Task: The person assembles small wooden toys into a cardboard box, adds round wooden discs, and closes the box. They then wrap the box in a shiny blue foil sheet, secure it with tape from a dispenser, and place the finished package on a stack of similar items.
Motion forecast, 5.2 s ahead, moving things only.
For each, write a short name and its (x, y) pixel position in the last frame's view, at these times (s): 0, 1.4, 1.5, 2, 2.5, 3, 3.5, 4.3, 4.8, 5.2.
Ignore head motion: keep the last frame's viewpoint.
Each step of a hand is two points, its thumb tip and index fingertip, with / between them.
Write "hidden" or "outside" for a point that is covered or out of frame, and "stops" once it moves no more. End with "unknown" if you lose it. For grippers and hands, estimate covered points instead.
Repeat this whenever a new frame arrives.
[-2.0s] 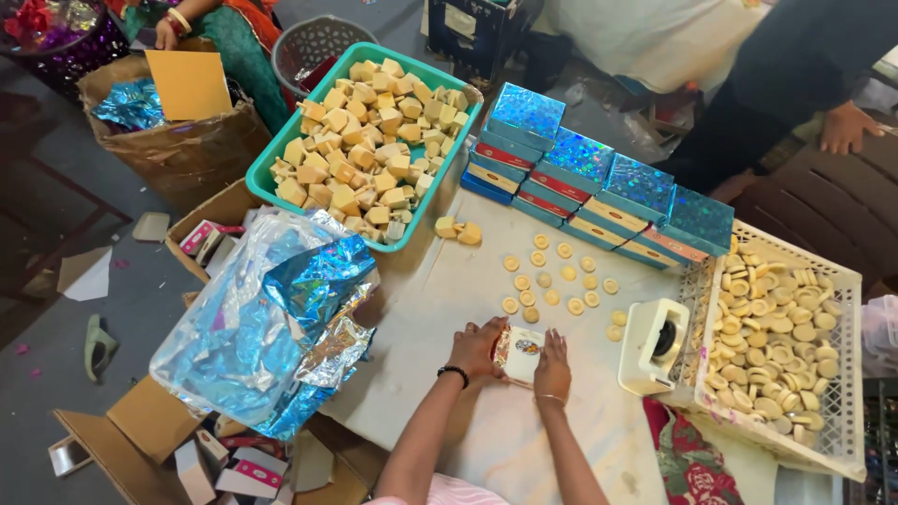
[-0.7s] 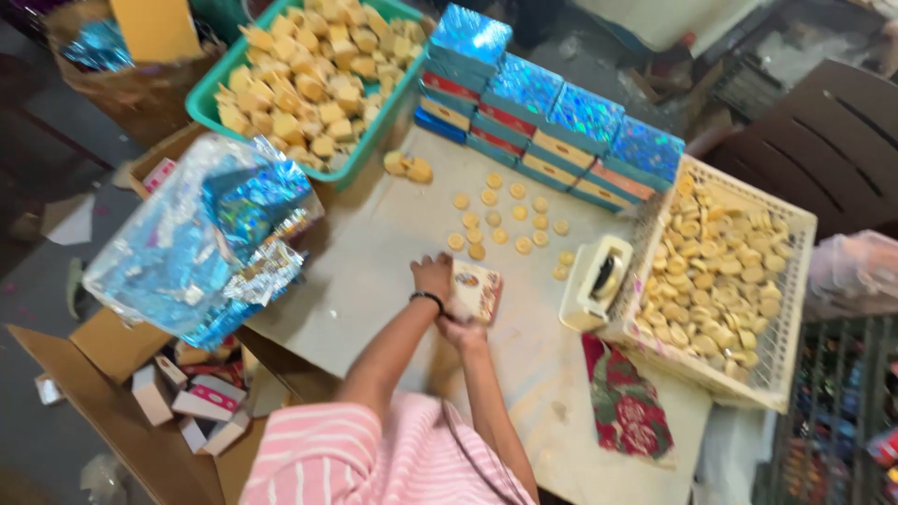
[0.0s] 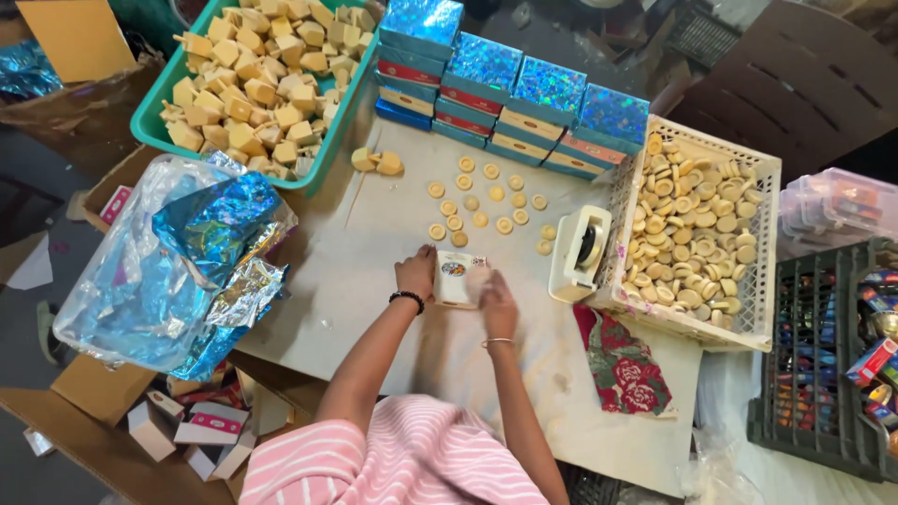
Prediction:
small patterned cardboard box: (460, 278) (466, 276) (472, 281) (437, 281) (457, 282) (455, 271) (439, 282) stops
shiny blue foil sheet: (217, 227) (217, 227) (217, 227) (217, 227) (217, 227) (217, 227) (217, 227) (286, 257) (302, 259) (328, 255)
pale pink cloth rag: (478, 282) (489, 289) (452, 292) hidden hidden hidden (505, 298) (521, 325) stops
left hand: (428, 302)/(432, 247) (445, 307)/(436, 241) (438, 300)/(437, 242) (440, 312)/(432, 255) (431, 305)/(434, 254) (350, 367)/(347, 356) (228, 359)/(199, 352) (264, 298)/(233, 248) (233, 288)/(227, 250) (270, 300)/(287, 269)
right hand: (492, 290)/(490, 281) (466, 311)/(475, 297) (442, 303)/(447, 286) (455, 273)/(448, 259) (473, 318)/(473, 286) (486, 308)/(478, 283) (476, 299)/(492, 278) (340, 269)/(346, 267) (380, 267)/(386, 266) (421, 281)/(426, 284)

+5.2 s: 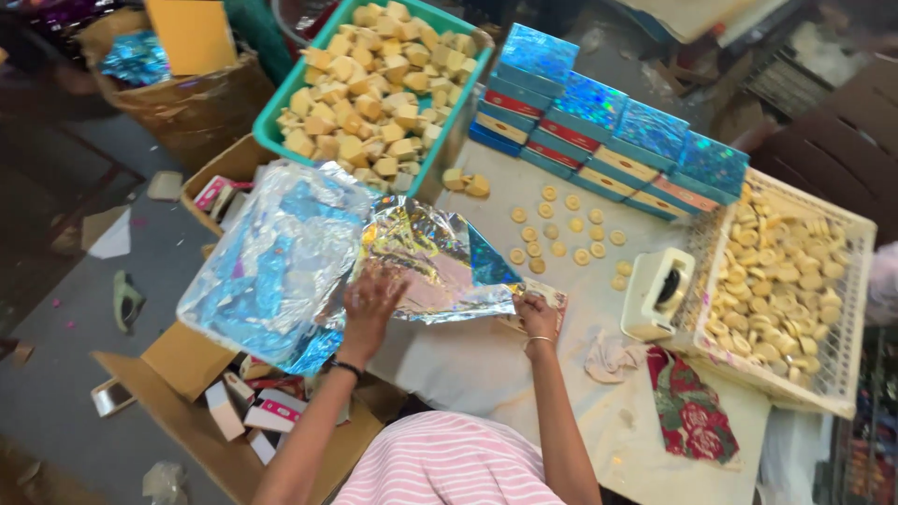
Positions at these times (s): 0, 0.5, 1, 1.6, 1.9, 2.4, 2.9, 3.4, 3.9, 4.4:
small patterned cardboard box: (547, 306) (536, 307) (548, 338) (487, 279) (469, 274) (469, 267) (469, 267) (469, 267) (474, 268) (478, 267)
shiny blue foil sheet: (435, 264) (437, 283) (450, 275) (466, 275) (465, 281) (468, 275) (468, 269) (470, 254) (472, 253) (477, 258)
left hand: (379, 304)/(401, 275) (478, 298)/(468, 274) (488, 312)/(488, 285) (498, 350)/(506, 332) (498, 360)/(496, 341) (439, 329)/(427, 318) (423, 320)/(424, 315) (452, 291)/(427, 254) (460, 283)/(454, 260) (460, 265)/(459, 258)
right hand: (515, 297)/(518, 300) (530, 312)/(541, 299) (543, 343)/(563, 325) (498, 295)/(497, 263) (466, 295)/(457, 268) (509, 303)/(524, 280) (528, 309)/(524, 301) (513, 270)/(522, 270) (487, 271)/(488, 240) (480, 240)/(480, 235)

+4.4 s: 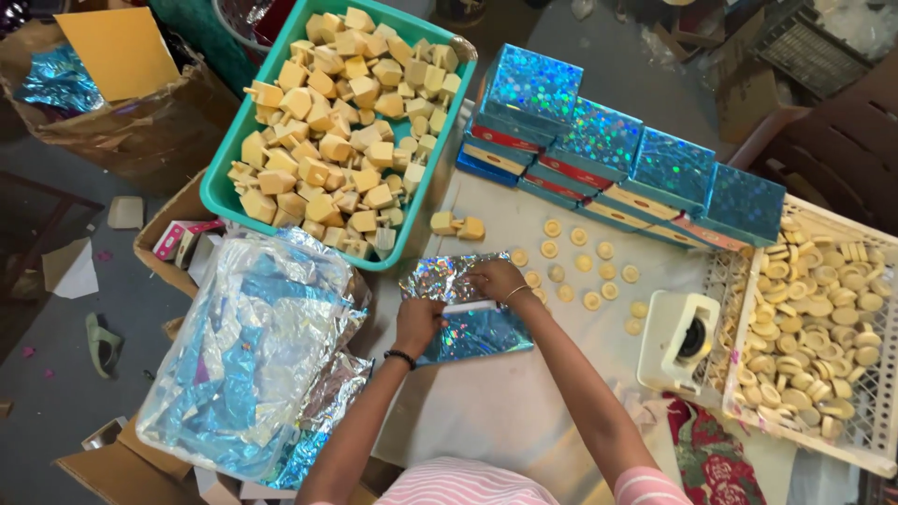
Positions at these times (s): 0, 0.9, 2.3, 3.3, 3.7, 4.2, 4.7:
left hand: (446, 320)/(445, 311) (442, 300)/(445, 300) (453, 336)/(447, 306) (445, 349)/(448, 313) (429, 331)/(436, 309) (440, 332)/(446, 300) (441, 332)/(447, 301)
right hand: (469, 287)/(467, 278) (463, 344)/(463, 319) (437, 371)/(452, 327) (501, 320)/(495, 316) (589, 358)/(588, 352) (670, 354)/(666, 351) (667, 358)/(662, 358)

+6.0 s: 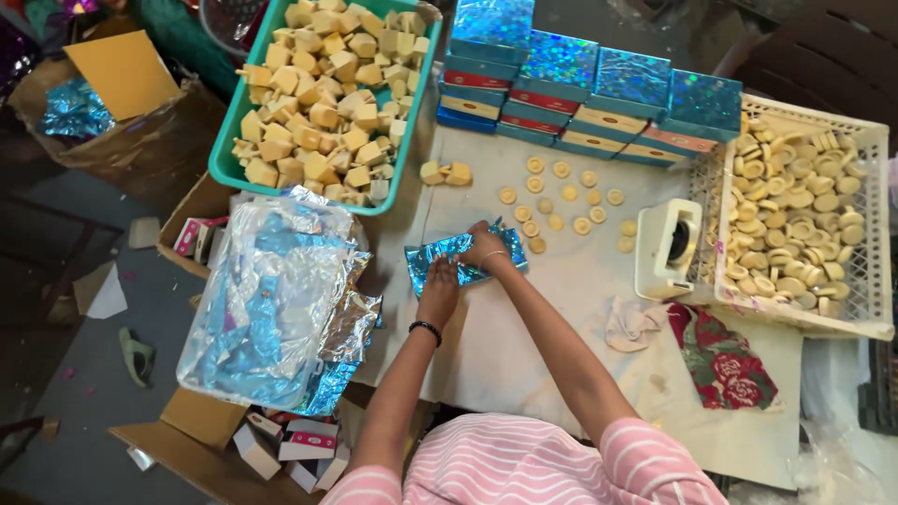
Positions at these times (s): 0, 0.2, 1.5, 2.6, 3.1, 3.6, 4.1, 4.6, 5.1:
shiny blue foil sheet: (464, 260) (463, 261) (466, 290) (467, 292) (473, 299) (505, 288) stops
left hand: (450, 280)/(450, 256) (449, 281)/(449, 257) (465, 276)/(447, 255) (438, 224)/(439, 223) (451, 295)/(444, 297) (483, 297)/(477, 271) (507, 284)/(498, 263) (500, 266)/(496, 264) (515, 314)/(524, 281)
right hand: (454, 257)/(470, 230) (462, 260)/(487, 226) (502, 308)/(502, 289) (527, 337)/(531, 334) (493, 291)/(495, 282) (526, 304)/(530, 270) (519, 289)/(525, 265) (519, 270)/(526, 275) (530, 270)/(540, 263)

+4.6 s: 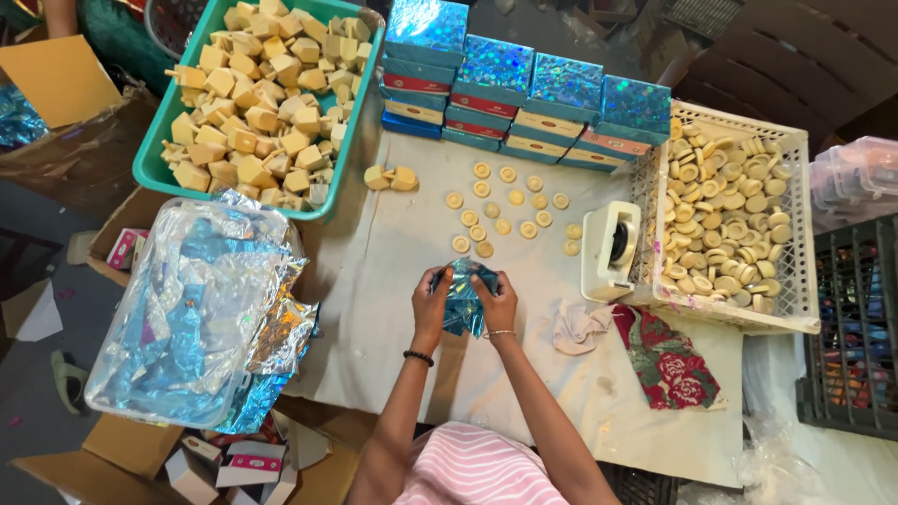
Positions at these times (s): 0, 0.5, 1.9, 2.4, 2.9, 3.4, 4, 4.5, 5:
left hand: (453, 273)/(451, 271) (470, 321)/(478, 288) (466, 327)/(472, 293) (445, 290)/(437, 287) (450, 291)/(427, 281) (435, 284)/(436, 280) (445, 295)/(429, 284) (449, 285)/(435, 285) (435, 285)/(446, 273)
right hand: (474, 276)/(482, 282) (485, 276)/(495, 269) (488, 293)/(485, 283) (487, 295)/(476, 287) (486, 295)/(476, 287) (487, 295)/(478, 286) (486, 294)/(476, 283) (494, 298)/(457, 291) (489, 295)/(456, 287)

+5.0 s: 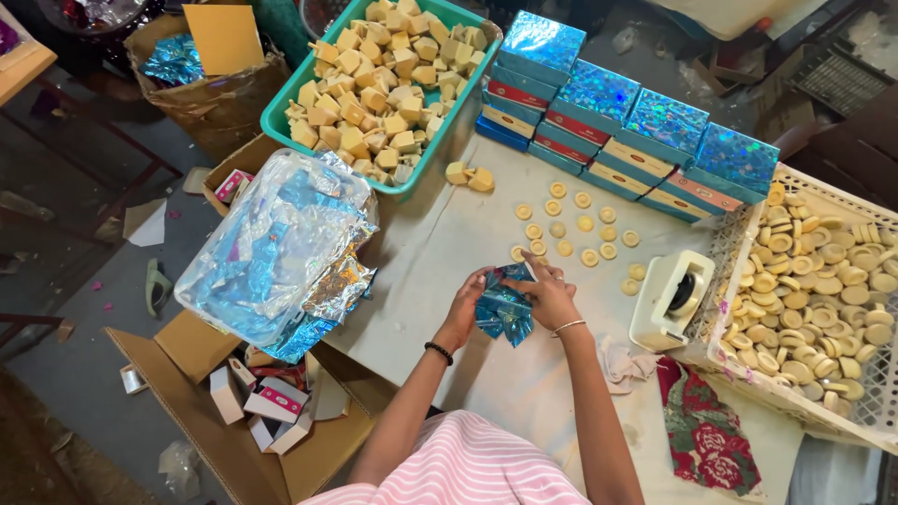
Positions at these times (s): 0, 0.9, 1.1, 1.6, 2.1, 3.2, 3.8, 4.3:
left hand: (482, 276)/(496, 269) (495, 281)/(497, 271) (495, 285)/(494, 271) (497, 276)/(499, 270) (506, 272)/(503, 265) (505, 275)/(505, 266) (510, 279)/(513, 268) (510, 299)/(513, 276)
right hand: (531, 300)/(502, 283) (526, 295)/(544, 266) (525, 294)/(536, 276) (535, 290)/(536, 275) (536, 285)/(540, 274) (536, 288)/(540, 286) (533, 284)/(536, 283) (541, 286)/(544, 287)

